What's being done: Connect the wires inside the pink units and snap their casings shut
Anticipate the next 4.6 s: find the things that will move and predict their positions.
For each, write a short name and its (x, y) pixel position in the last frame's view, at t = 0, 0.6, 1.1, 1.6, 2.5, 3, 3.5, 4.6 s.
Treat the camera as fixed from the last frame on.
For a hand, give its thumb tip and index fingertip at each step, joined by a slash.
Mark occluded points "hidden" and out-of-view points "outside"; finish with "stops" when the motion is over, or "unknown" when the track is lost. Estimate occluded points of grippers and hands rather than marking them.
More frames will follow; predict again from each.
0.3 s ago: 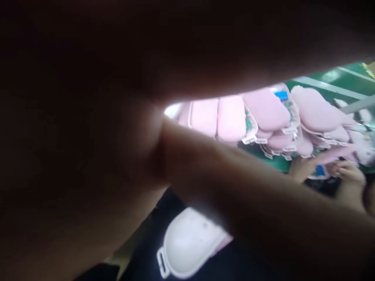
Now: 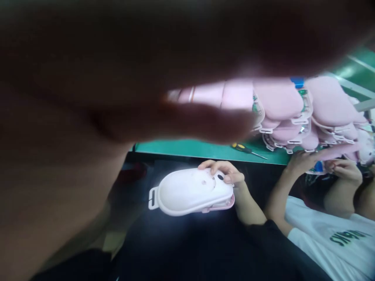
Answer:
pink and white unit with blue battery: (192, 191) (198, 172) (173, 162) (170, 165) (171, 162) (171, 163) (170, 162) (168, 165)
right hand: (224, 184)/(212, 176) (187, 200)/(205, 146) (195, 150)/(189, 145) (177, 162)/(168, 159) (170, 151)/(173, 158) (168, 152)/(172, 151) (189, 165)/(184, 166) (172, 151)/(163, 152)

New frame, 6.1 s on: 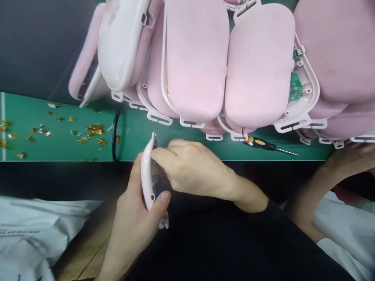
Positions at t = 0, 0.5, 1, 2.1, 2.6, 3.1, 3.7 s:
pink and white unit with blue battery: (155, 184) (149, 192) (156, 187) (153, 187) (163, 180) (170, 185) (176, 186)
right hand: (163, 161)/(154, 162) (158, 158)/(150, 160) (158, 155)/(154, 157) (161, 157)/(155, 159) (181, 169)/(180, 164) (193, 182)/(200, 152) (176, 216)/(179, 169)

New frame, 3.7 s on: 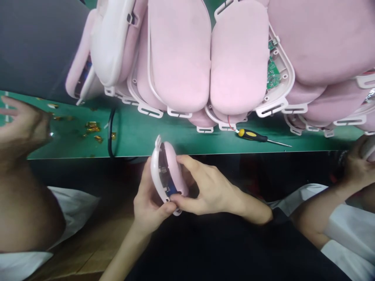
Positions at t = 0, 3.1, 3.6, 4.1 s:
pink and white unit with blue battery: (168, 175) (177, 147) (163, 176) (158, 158)
left hand: (174, 202)/(151, 159) (165, 155)/(166, 152) (170, 201)/(162, 178) (131, 170)/(138, 165)
right hand: (168, 202)/(169, 158) (184, 160)/(180, 146) (178, 186)/(173, 166) (181, 162)/(180, 147)

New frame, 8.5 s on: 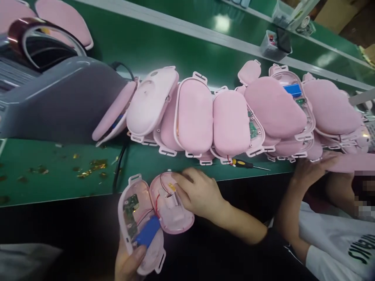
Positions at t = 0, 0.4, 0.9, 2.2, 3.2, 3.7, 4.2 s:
pink and white unit with blue battery: (151, 219) (159, 213) (160, 208) (157, 212) (159, 211) (155, 200) (162, 193)
left hand: (140, 236)/(139, 213) (161, 229)/(138, 197) unknown
right hand: (175, 185)/(170, 174) (167, 176)/(159, 170) (170, 187)/(161, 189) (153, 192)/(151, 195) (158, 190)/(156, 191) unknown

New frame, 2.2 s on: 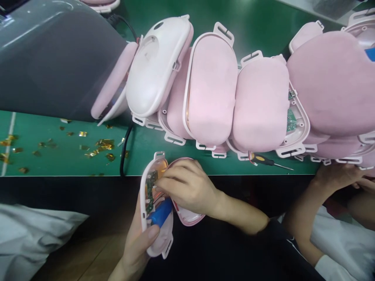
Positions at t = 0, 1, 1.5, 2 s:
pink and white unit with blue battery: (163, 205) (165, 204) (161, 192) (169, 185)
left hand: (158, 215)/(157, 179) (171, 218)/(160, 173) (161, 238)/(163, 160) (163, 244)/(156, 160)

